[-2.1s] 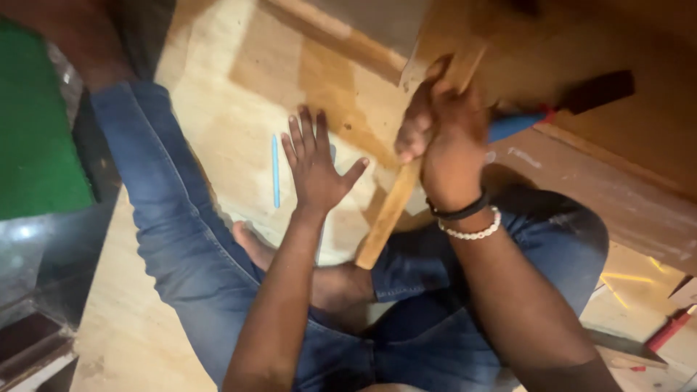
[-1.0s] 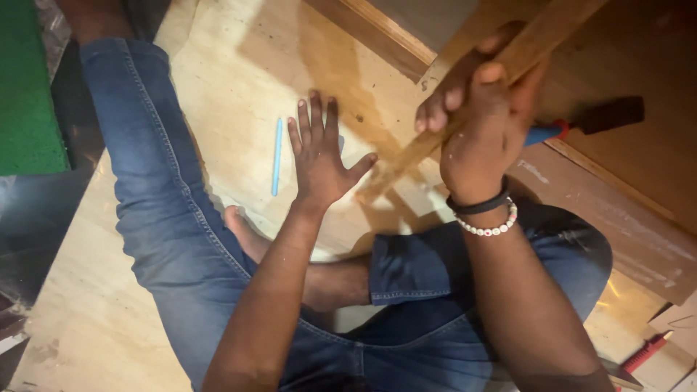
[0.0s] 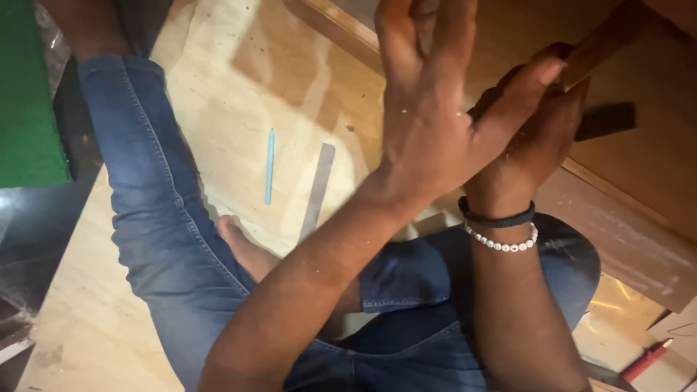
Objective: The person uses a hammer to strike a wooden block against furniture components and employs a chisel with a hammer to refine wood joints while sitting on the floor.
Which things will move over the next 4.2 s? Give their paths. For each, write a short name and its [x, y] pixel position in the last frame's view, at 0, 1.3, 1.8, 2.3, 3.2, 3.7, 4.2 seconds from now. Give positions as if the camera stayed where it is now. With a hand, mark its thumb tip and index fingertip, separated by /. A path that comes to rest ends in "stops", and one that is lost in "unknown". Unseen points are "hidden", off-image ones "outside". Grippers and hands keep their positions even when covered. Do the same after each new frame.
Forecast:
hammer with wooden handle: [550, 85] [551, 115] [552, 109] [469, 104] [398, 126] [377, 135] [357, 138]
chisel with blue and red handle: [583, 126] [583, 126] [583, 126] [583, 126] [565, 109] [481, 201] [457, 206]
left hand: [552, 72]/outside [445, 101]/[379, 81] [453, 129]/[428, 101] [441, 172]/[439, 141] [366, 165]/[365, 153] [325, 169]/[318, 155] [450, 174]/[462, 182]
right hand: [565, 72]/[535, 62] [601, 60]/[593, 53] [582, 58]/[577, 65] [478, 94]/[478, 87] [598, 89]/[590, 80] [519, 225]/[519, 175] [508, 247]/[506, 202]

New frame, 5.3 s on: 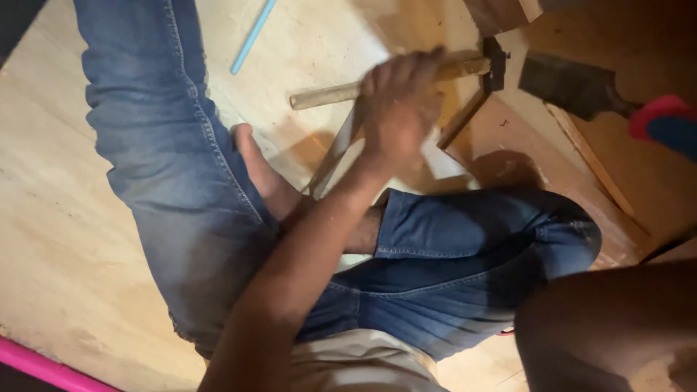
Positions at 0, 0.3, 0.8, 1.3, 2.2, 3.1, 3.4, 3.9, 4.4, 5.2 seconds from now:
hammer with wooden handle: [405, 81] [393, 79] [365, 70] stops
chisel with blue and red handle: [648, 118] [614, 107] [601, 80] [611, 78] [597, 90] [600, 89] [581, 87] [585, 71] [580, 76] [586, 88]
left hand: [434, 94]/[436, 54] [403, 91]/[406, 69] [523, 108]/[532, 100] [556, 80]/[573, 84] [544, 72]/[566, 84] [541, 71]/[562, 79] [540, 69]/[558, 86] [536, 70]/[550, 72] [532, 66]/[550, 74] [580, 132]/[544, 77]
right hand: [666, 205]/[683, 147] [665, 178]/[683, 119] [652, 161]/[667, 104] [636, 152]/[651, 98] [611, 143]/[620, 99] [611, 127]/[614, 89] [615, 125]/[619, 90] [615, 117]/[616, 84] [617, 126]/[617, 95] [615, 129]/[606, 107]

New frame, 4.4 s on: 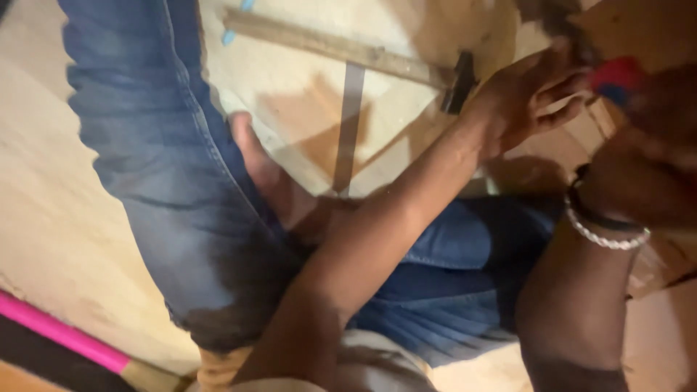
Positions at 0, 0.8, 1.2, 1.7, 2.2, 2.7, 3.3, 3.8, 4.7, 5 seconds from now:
chisel with blue and red handle: [608, 74] [624, 89] [630, 80] [625, 77] [576, 78] [602, 82] [606, 75] [607, 60] [620, 56] [616, 65]
left hand: [556, 54]/[576, 64] [606, 134]/[567, 69] [612, 142]/[571, 67] [602, 150]/[561, 61] [585, 144]/[539, 66] [601, 149]/[543, 60] [599, 142]/[547, 43] [607, 155]/[553, 49] [611, 143]/[555, 38] [610, 131]/[561, 37]
right hand: [652, 129]/[655, 90] [649, 132]/[640, 104] [652, 109]/[637, 88] [673, 108]/[651, 90] [677, 99]/[652, 81] [674, 101]/[645, 91] [681, 90]/[647, 87] [682, 116]/[656, 87] outside/[679, 79] outside/[685, 80]

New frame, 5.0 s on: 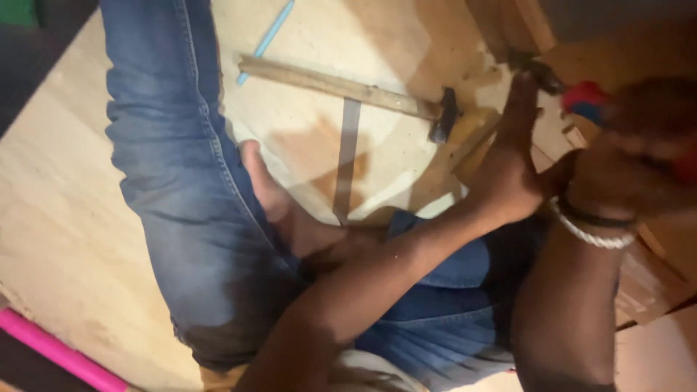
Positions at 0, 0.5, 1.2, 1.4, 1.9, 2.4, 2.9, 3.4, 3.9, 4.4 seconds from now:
chisel with blue and red handle: [575, 98] [579, 96] [545, 105] [541, 98] [544, 108] [536, 101] [531, 122] [541, 107] [546, 96] [552, 99]
left hand: [579, 152]/[530, 76] [572, 160]/[522, 76] [554, 167]/[502, 88] [556, 164]/[501, 85] [553, 163]/[508, 86] [541, 168]/[501, 86] [542, 165]/[498, 96] [538, 163]/[509, 88] [530, 205]/[516, 152] [523, 212]/[514, 171]
right hand: [669, 130]/[631, 109] [668, 135]/[617, 107] [672, 171]/[596, 132] [667, 154]/[601, 127] [666, 167]/[611, 103] [638, 167]/[585, 126] [650, 143]/[581, 138] [649, 168]/[584, 132] [624, 112]/[567, 106] [625, 94]/[575, 99]

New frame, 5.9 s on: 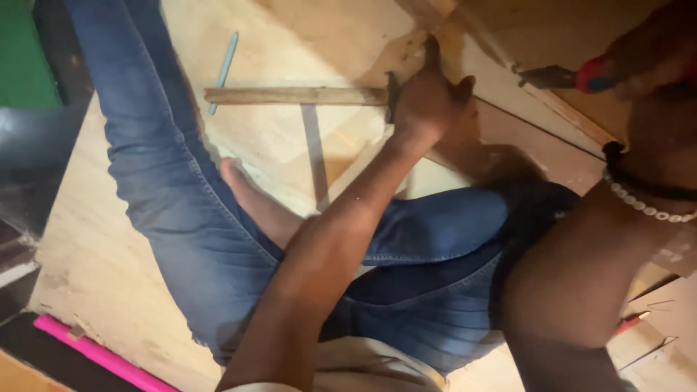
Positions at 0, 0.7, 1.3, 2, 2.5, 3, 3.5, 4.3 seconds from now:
chisel with blue and red handle: [588, 75] [581, 79] [587, 87] [596, 86] [593, 86] [595, 85] [603, 78] [598, 77]
left hand: [470, 79]/[426, 32] [438, 63]/[412, 32] [436, 53]/[432, 41] [441, 73]/[449, 29] [458, 38]/[421, 53] [450, 36]/[435, 45] [454, 62]/[442, 64] [454, 35]/[441, 42]
right hand: [695, 50]/[639, 80] outside/[674, 85] outside/[690, 91] outside outside/[690, 64] outside/[688, 64] outside/[688, 64] outside

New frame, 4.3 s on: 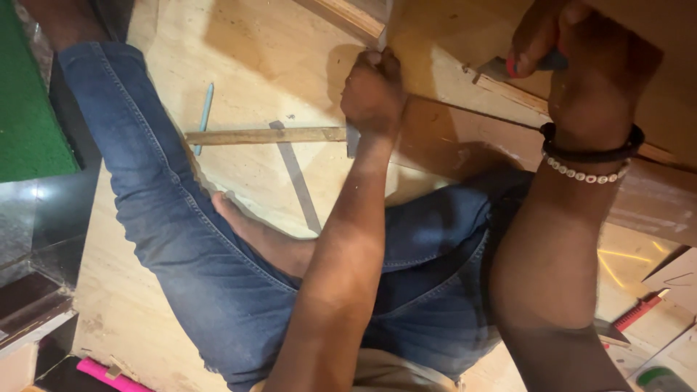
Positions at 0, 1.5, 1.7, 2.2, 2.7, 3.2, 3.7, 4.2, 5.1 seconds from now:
chisel with blue and red handle: [513, 65] [508, 66] [506, 65] [513, 58] [502, 61] [491, 63] stops
left hand: [390, 53]/[383, 60] [410, 74]/[393, 57] [417, 80]/[383, 44] [420, 74]/[392, 23] [388, 129]/[386, 121] [375, 153]/[364, 153] [362, 143]/[360, 137] [364, 143]/[362, 138] [372, 143]/[361, 145]
right hand: [582, 15]/[565, 32] [568, 20]/[550, 37] [566, 23]/[549, 38] [566, 12]/[549, 37] [437, 41]/[441, 47] [403, 63]/[417, 52] [395, 38]/[402, 29] [403, 27]/[407, 21] [373, 67]/outside

